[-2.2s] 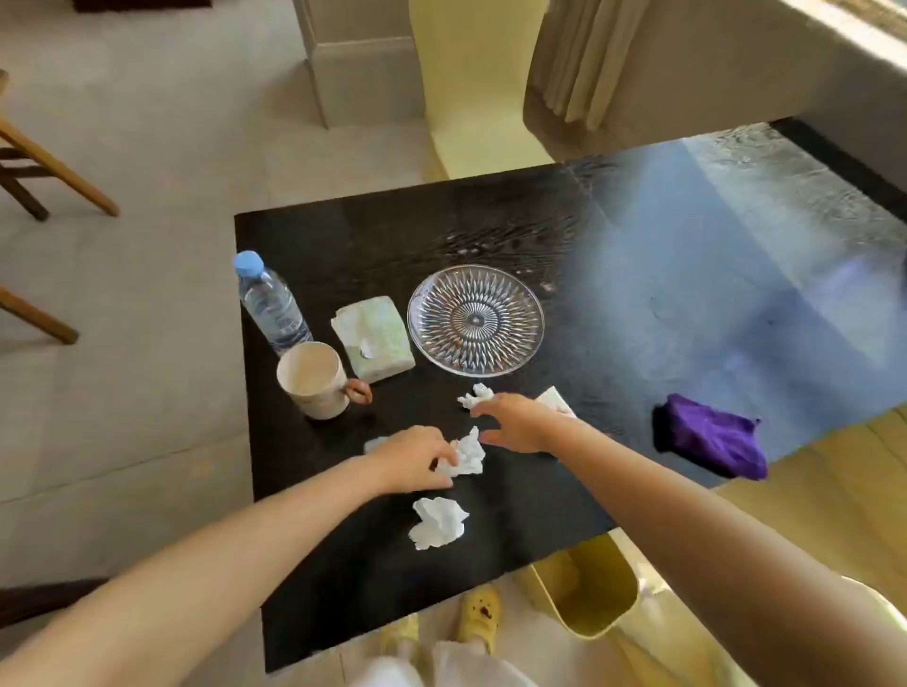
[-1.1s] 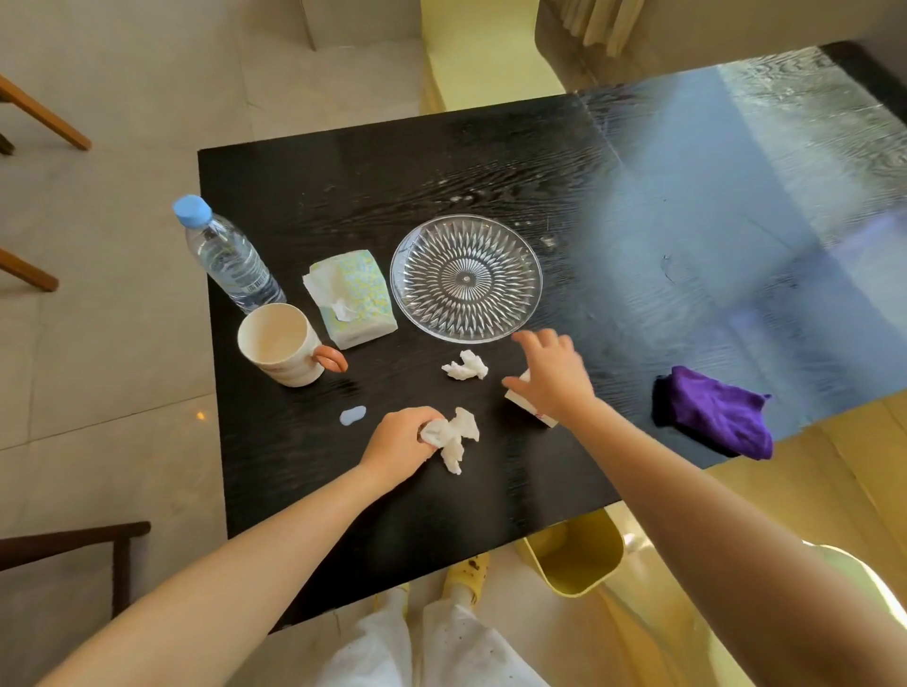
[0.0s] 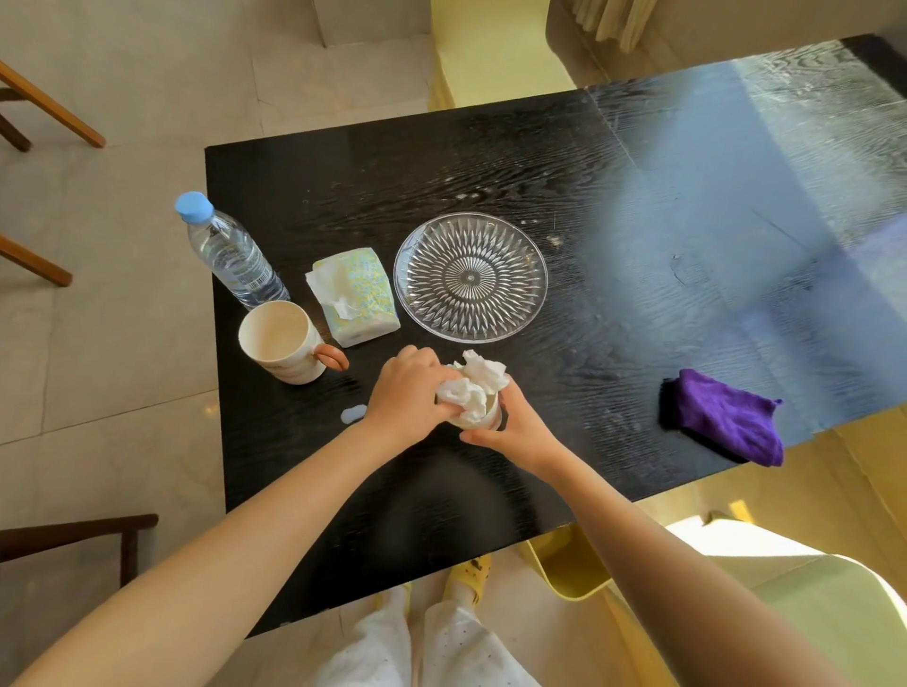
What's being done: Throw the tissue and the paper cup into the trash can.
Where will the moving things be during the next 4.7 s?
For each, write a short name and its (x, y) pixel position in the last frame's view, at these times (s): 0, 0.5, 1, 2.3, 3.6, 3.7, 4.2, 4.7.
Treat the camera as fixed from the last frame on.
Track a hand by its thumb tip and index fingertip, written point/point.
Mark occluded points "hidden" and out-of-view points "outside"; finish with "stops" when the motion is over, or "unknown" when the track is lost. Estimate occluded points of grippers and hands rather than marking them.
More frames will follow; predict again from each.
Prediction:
large crumpled white tissue wad: (466, 395) (461, 411) (443, 415) hidden hidden hidden hidden hidden
small crumpled white tissue: (478, 363) (478, 363) (478, 363) (434, 400) hidden hidden hidden hidden
white paper cup: (479, 408) (467, 406) (450, 408) (440, 412) (588, 481) (608, 491) (609, 520) (556, 517)
left hand: (464, 394)/(462, 375) (454, 398)/(479, 394) (433, 399)/(437, 395) (416, 386)/(433, 381) (615, 525)/(612, 479) (640, 534)/(637, 491) (579, 499)/(578, 456) (579, 503)/(576, 454)
right hand: (461, 438)/(477, 375) (455, 442)/(461, 378) (445, 451)/(452, 385) (453, 401)/(443, 387) (622, 517)/(620, 507) (650, 527)/(649, 518) (648, 558)/(658, 548) (605, 556)/(621, 536)

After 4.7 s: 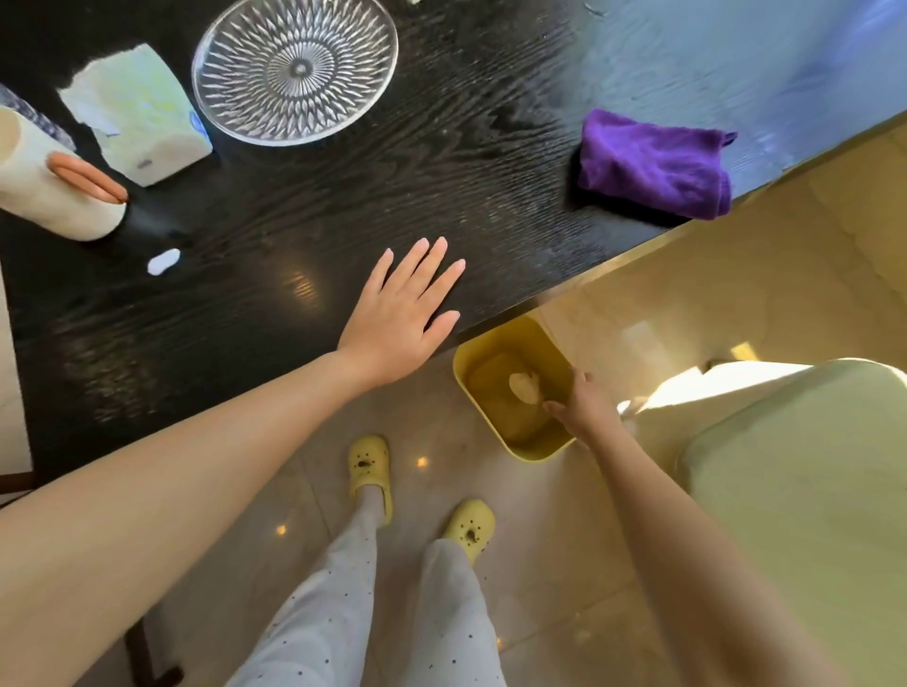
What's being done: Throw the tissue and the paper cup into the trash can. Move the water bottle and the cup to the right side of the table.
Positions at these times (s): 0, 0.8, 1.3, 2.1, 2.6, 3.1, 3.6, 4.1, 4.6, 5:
water bottle with blue cap: (31, 116) (31, 116) (31, 116) (30, 105) outside outside outside outside outside outside
cream mug with brown handle: (54, 181) (54, 181) (54, 181) (58, 182) (2, 86) outside outside outside outside outside
left hand: (452, 309)/(453, 258) (387, 275)/(391, 271) (72, 212)/(89, 252) outside outside outside outside outside outside outside
right hand: (542, 396)/(565, 374) (487, 291)/(501, 257) (226, 156)/(274, 170) (63, 180)/(72, 187) outside/(16, 96) outside outside outside outside outside

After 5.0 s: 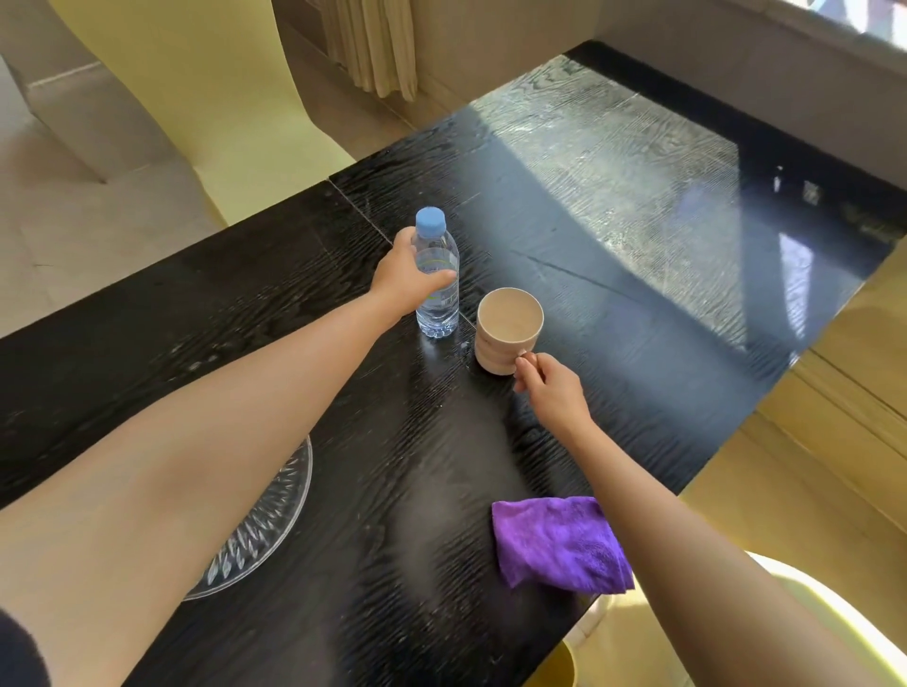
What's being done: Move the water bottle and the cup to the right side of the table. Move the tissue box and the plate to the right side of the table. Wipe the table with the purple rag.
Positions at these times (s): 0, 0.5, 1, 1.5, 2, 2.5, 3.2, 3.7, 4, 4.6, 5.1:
cream mug with brown handle: (507, 330) (476, 335) stops
pale green tissue pack: (33, 599) (33, 599) (33, 599) (28, 597) (52, 565) (323, 457) (501, 438) (496, 429) stops
clear patterned glass plate: (259, 521) (259, 521) (259, 521) (223, 478) (257, 492) (452, 365) (625, 381) (605, 365) stops
purple rag: (560, 544) (560, 544) (560, 544) (560, 544) (560, 544) (560, 544) (560, 544) (560, 544) (561, 552) (363, 584) outside
left hand: (453, 272)/(420, 230) (393, 302)/(378, 278) (145, 488)/(144, 466) (37, 611)/outside (65, 583)/(2, 583) (312, 466)/(297, 448) (493, 444)/(488, 435) (474, 452)/(436, 449) (518, 535)/(493, 507) (343, 582)/(345, 558) outside
right hand: (522, 359)/(520, 381) (490, 371)/(510, 378) (353, 488)/(372, 494) (294, 516)/(302, 521) (335, 507)/(335, 508) (573, 433)/(586, 434) (686, 453)/(694, 453) (621, 458)/(618, 456) (558, 518)/(556, 502) (389, 544)/(372, 524) outside

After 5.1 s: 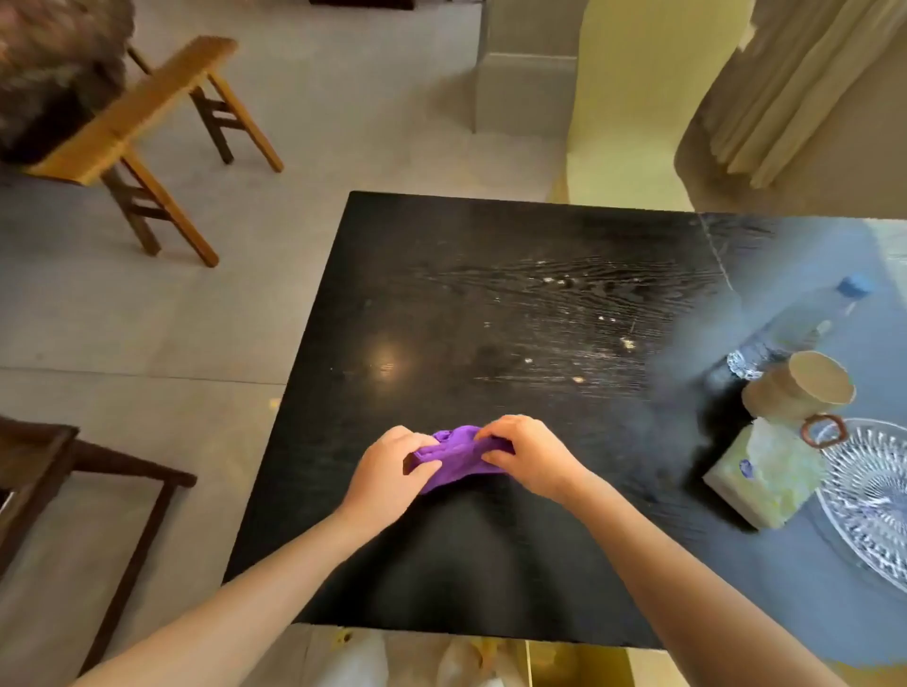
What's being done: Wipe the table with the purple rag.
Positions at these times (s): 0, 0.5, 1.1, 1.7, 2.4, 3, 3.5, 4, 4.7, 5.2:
purple rag: (461, 455) (355, 470) (357, 455) (355, 337) (390, 461) (416, 372) (355, 418) (369, 416) (362, 320) (358, 408)
left hand: (437, 456)/(438, 439) (331, 446)/(338, 430) (300, 439)/(295, 421) (303, 442)/(290, 420) (302, 444)/(287, 420) (301, 437)/(288, 412) (303, 443)/(289, 419) (303, 446)/(291, 420) (304, 442)/(292, 419) (301, 438)/(289, 419)
right hand: (486, 454)/(474, 440) (392, 449)/(394, 427) (339, 490)/(329, 453) (333, 344)/(335, 318) (367, 488)/(358, 461) (395, 371)/(396, 357) (365, 376)/(362, 387) (349, 461)/(351, 420) (357, 324)/(354, 307) (344, 416)/(343, 412)

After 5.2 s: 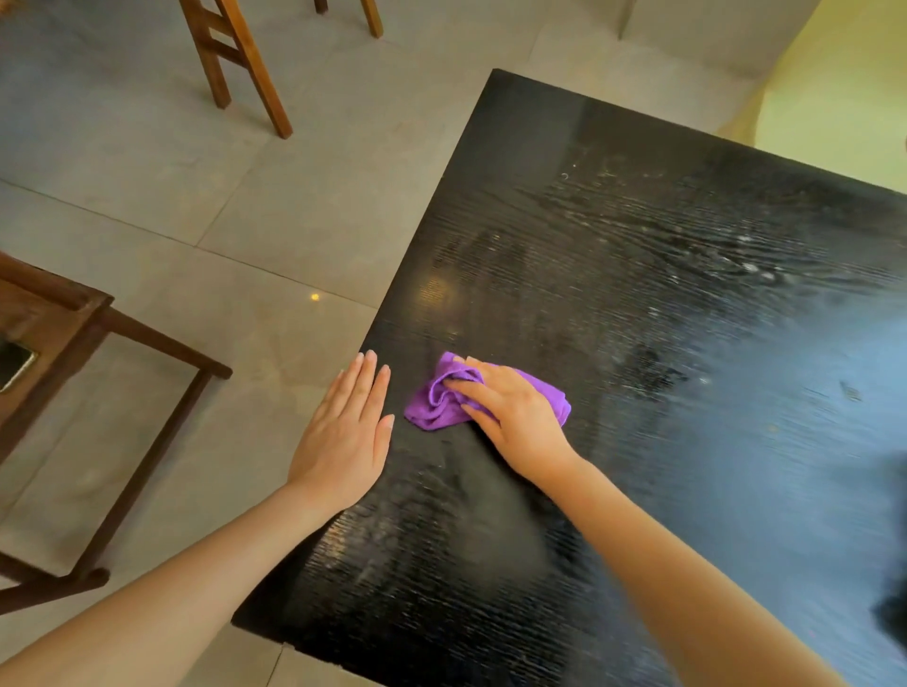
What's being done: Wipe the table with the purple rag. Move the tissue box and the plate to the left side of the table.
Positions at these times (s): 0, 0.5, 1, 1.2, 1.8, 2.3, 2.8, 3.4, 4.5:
purple rag: (485, 395) (475, 607) (511, 522) (515, 487) outside outside outside outside outside
left hand: (391, 408)/(374, 370) (396, 411)/(380, 364) (525, 438)/(539, 492) (539, 471)/(537, 457) outside outside outside outside outside
right hand: (460, 397)/(451, 385) (454, 604)/(439, 562) (483, 577)/(483, 485) outside/(490, 583) outside outside outside outside outside

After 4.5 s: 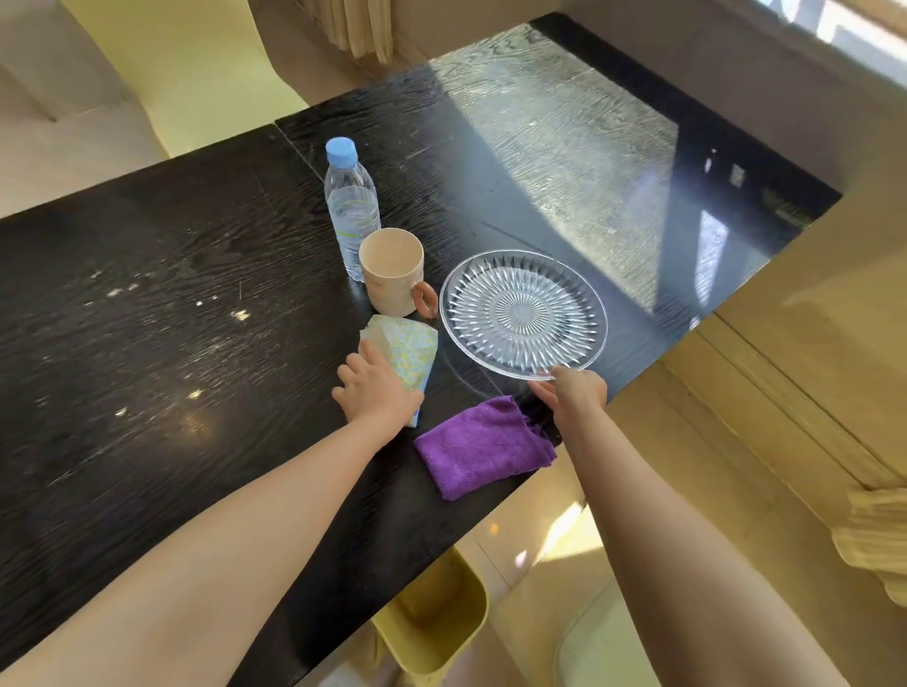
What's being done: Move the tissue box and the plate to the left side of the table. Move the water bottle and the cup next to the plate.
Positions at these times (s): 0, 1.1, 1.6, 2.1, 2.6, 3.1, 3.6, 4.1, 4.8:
water bottle with blue cap: (353, 208) (353, 208) (353, 208) (353, 208) (353, 208) (353, 208) (353, 208) (348, 216) outside
cream mug with brown handle: (393, 271) (393, 271) (393, 271) (393, 271) (393, 271) (393, 271) (396, 272) (393, 274) (181, 292)
pale green tissue pack: (398, 363) outside outside outside outside stops
clear patterned glass plate: (523, 313) (222, 363) (61, 422) (105, 401) (123, 415) stops
left hand: (419, 393)/(362, 341) outside outside outside outside (130, 394)/(137, 385) (349, 209)/(312, 157) (355, 199)/(327, 164) outside
right hand: (556, 378)/(557, 375) (310, 407)/(308, 400) (132, 451)/(135, 441) (169, 438)/(181, 443) (196, 445)/(186, 439) (346, 364)/(349, 366) (413, 297)/(434, 309) (413, 299)/(412, 314) (205, 320)/(211, 339)

